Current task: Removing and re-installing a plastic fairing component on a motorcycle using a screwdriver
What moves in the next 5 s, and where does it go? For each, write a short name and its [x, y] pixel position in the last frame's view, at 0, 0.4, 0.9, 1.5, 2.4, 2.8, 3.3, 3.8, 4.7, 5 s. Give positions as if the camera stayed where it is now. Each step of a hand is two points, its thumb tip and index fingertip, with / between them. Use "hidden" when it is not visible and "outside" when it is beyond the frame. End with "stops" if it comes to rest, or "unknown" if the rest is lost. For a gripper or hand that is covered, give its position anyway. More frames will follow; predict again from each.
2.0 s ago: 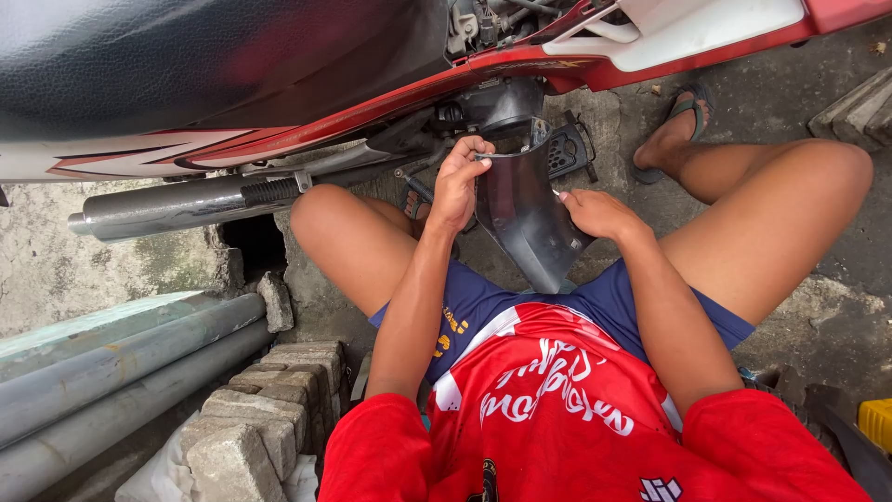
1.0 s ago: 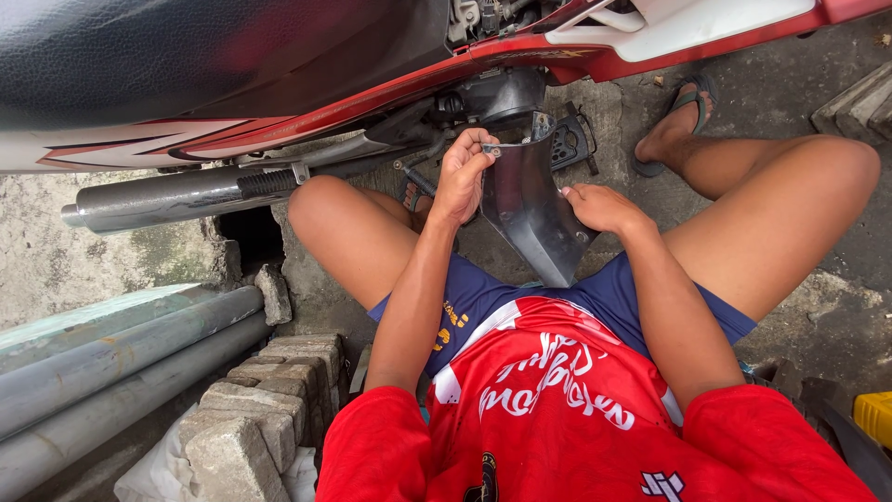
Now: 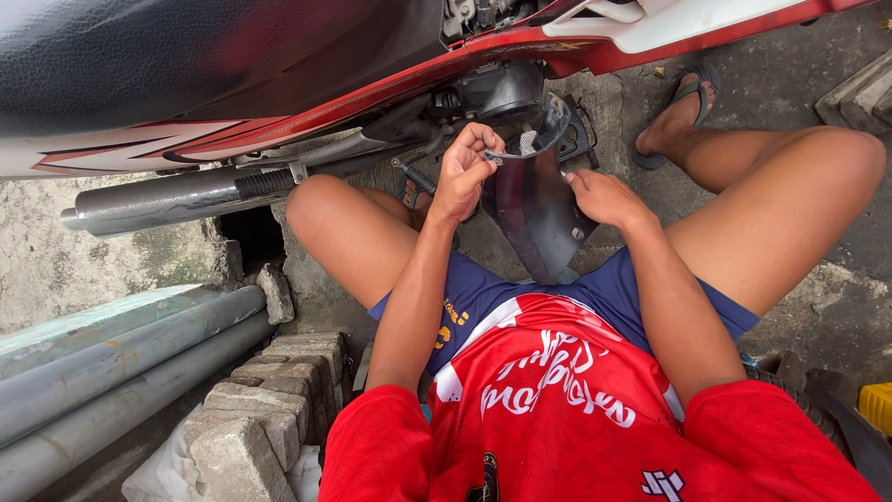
black plastic fairing cover: [537, 202] [561, 193] [556, 184] [545, 156] [525, 154] [528, 152] [527, 148] [526, 145] [527, 176] [503, 138]
long screwdriver with amber handle: [567, 176] [613, 173] [697, 168] [667, 175] [626, 190] [630, 187] [641, 179] [647, 173] [637, 203] [664, 148]
left hand: [496, 162]/[490, 142] [487, 191]/[486, 181] [475, 179]/[477, 174] [466, 155]/[462, 142] [446, 151]/[438, 145] [449, 151]/[441, 143] [450, 148]/[442, 143] [452, 146]/[444, 135] [431, 143]/[441, 139] [404, 108]/[416, 108]
right hand: [572, 174]/[574, 183] [625, 163]/[627, 159] [656, 164]/[672, 166] [631, 174]/[657, 168] [598, 179]/[621, 178] [601, 173]/[626, 180] [604, 173]/[630, 173] [611, 165]/[633, 170] [609, 162]/[603, 171] [657, 126]/[625, 135]

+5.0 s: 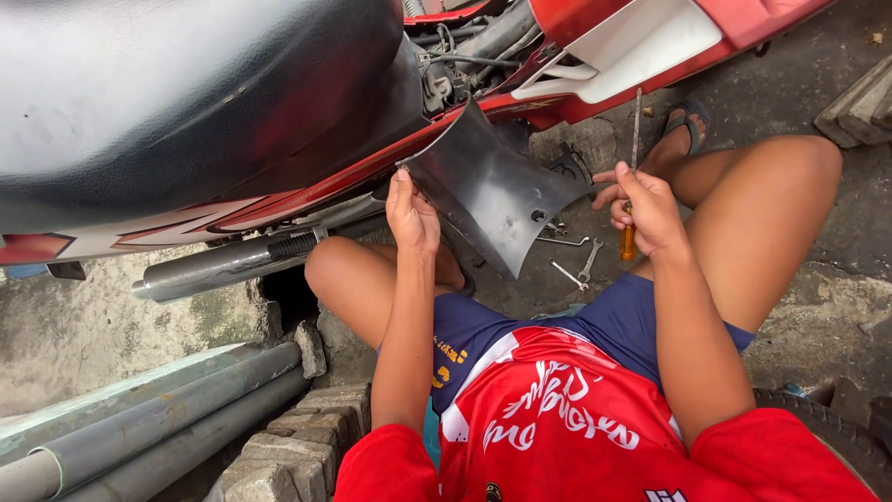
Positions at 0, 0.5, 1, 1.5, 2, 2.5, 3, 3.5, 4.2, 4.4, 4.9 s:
black plastic fairing cover: [488, 188] [495, 156] [489, 169] [516, 233] [536, 269] [538, 276] [541, 272] [557, 233] [529, 189] [507, 96] [480, 28]
long screwdriver with amber handle: [633, 181] [641, 179] [638, 178] [639, 176] [635, 188] [626, 189] [628, 184] [658, 178] [659, 184] [704, 172] [715, 167]
left hand: [400, 173]/[410, 171] [397, 149]/[409, 145] [414, 125]/[417, 124] [461, 147]/[467, 144] [483, 181]/[495, 181] [492, 189]/[504, 187] [496, 190]/[513, 188] [535, 221]/[501, 187] [563, 241]/[511, 159] [554, 172]/[472, 60] [509, 89]/outside
right hand: [622, 163]/[597, 173] [632, 163]/[605, 171] [611, 173]/[609, 169] [606, 179]/[604, 160] [596, 209]/[591, 184] [586, 211]/[584, 194] [590, 200]/[589, 195] [613, 191]/[606, 191] [626, 194]/[604, 188] [685, 173]/[651, 169] [700, 173]/[666, 167]

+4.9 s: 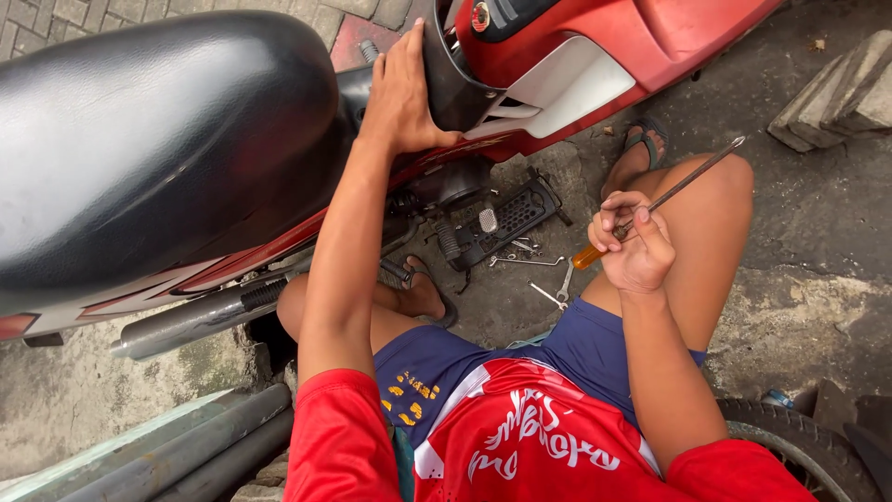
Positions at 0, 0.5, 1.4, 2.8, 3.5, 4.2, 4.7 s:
black plastic fairing cover: [425, 86] [417, 92] [414, 91] [414, 93] [408, 97] [419, 108] [425, 121]
long screwdriver with amber handle: [652, 206] [662, 204] [653, 204] [643, 204] [610, 203] [580, 208] [541, 227]
left hand: [461, 137]/[417, 21] [447, 137]/[418, 31] [438, 137]/[407, 40] [479, 129]/[441, 30] [488, 122]/[441, 35] [445, 102]/[402, 79] [434, 236]/[444, 246]
right hand: [639, 212]/[609, 207] [653, 208]/[620, 201] [640, 209]/[613, 203] [629, 207]/[605, 203] [592, 205]/[572, 205] [560, 209]/[548, 212] [520, 243]/[532, 223]

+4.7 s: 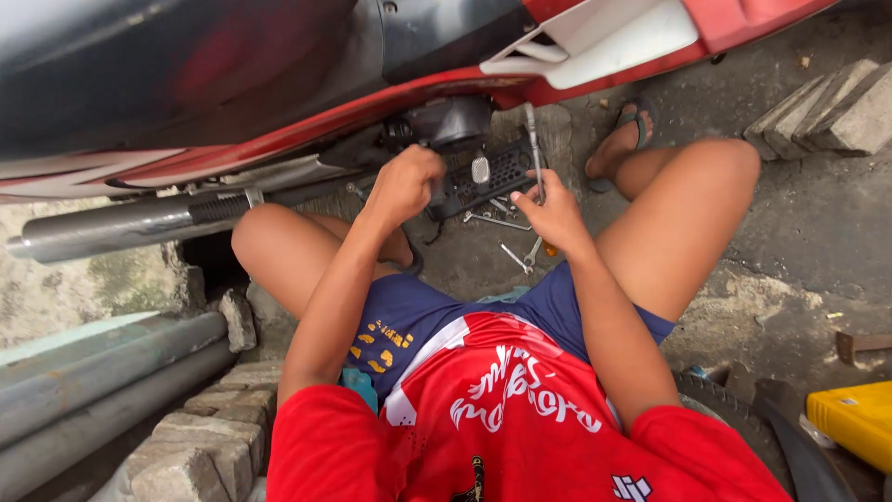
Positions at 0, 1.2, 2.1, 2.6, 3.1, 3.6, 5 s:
long screwdriver with amber handle: [539, 181] [537, 224] [523, 232] [516, 225] [518, 237] [522, 237] [547, 226]
left hand: [429, 170]/[438, 184] [424, 201]/[415, 187] [415, 175]/[408, 167] [410, 156]/[407, 158] [411, 169]/[408, 167] [410, 168]/[407, 168] [444, 217]/[445, 204]
right hand: [516, 194]/[530, 176] [521, 233]/[528, 235] [522, 241]/[520, 239] [508, 225]/[505, 221] [501, 240]/[507, 243] [503, 238]/[509, 242] [543, 233]/[541, 232]

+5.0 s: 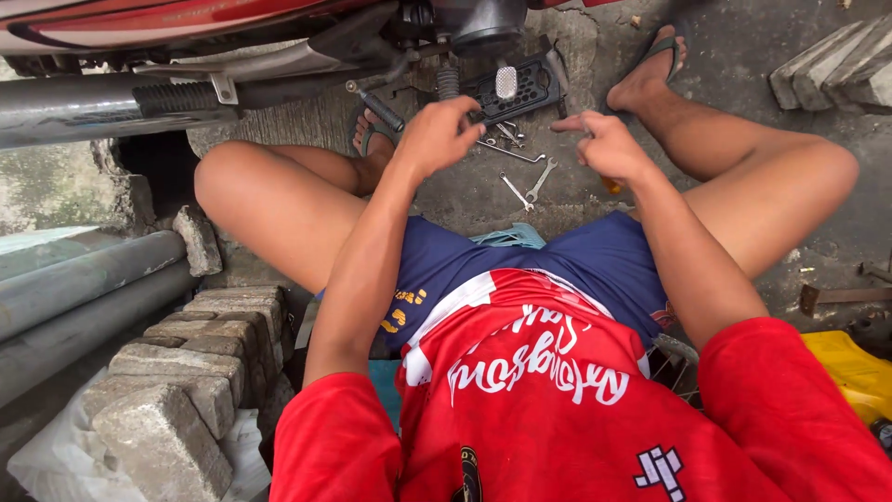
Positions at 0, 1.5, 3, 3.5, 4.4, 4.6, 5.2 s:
long screwdriver with amber handle: [592, 149] [549, 140] [611, 86] [599, 84] [597, 90] [601, 88] [608, 77]
small metal screw: hidden [478, 50] outside stops
left hand: [479, 127]/[479, 110] [467, 58]/[477, 41] outside outside outside outside outside
right hand: [586, 157]/[585, 155] [540, 149]/[532, 117] [600, 130]/[610, 72] [590, 128]/[599, 69] [589, 127]/[597, 70] [591, 127]/[600, 69] [597, 119]/[608, 62]

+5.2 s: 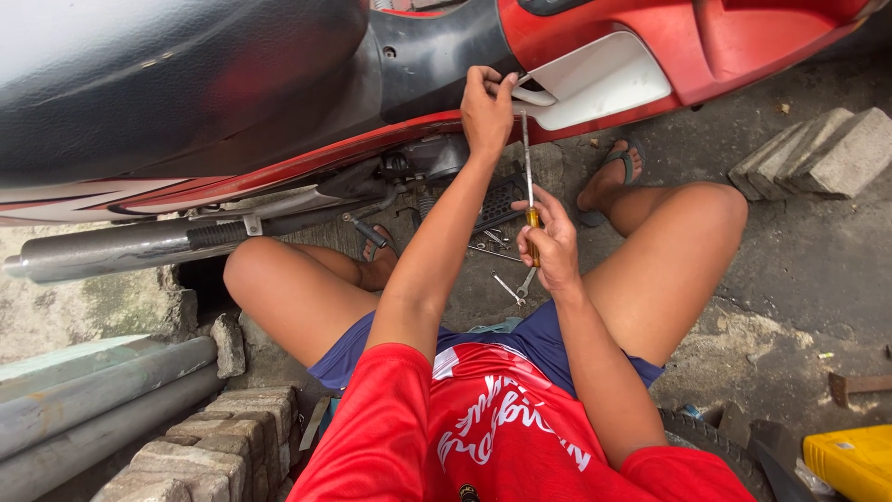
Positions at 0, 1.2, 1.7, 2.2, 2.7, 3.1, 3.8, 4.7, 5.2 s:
long screwdriver with amber handle: [530, 198] [524, 167] stops
left hand: [512, 76]/[498, 83] [512, 73]/[516, 78] stops
right hand: [525, 228]/[529, 187] [519, 205]/[530, 164] [517, 203]/[528, 163] [517, 198]/[527, 162] [518, 195]/[529, 182] [520, 197]/[529, 182] [514, 193]/[528, 185] [514, 192]/[508, 177] [521, 189]/[510, 184]

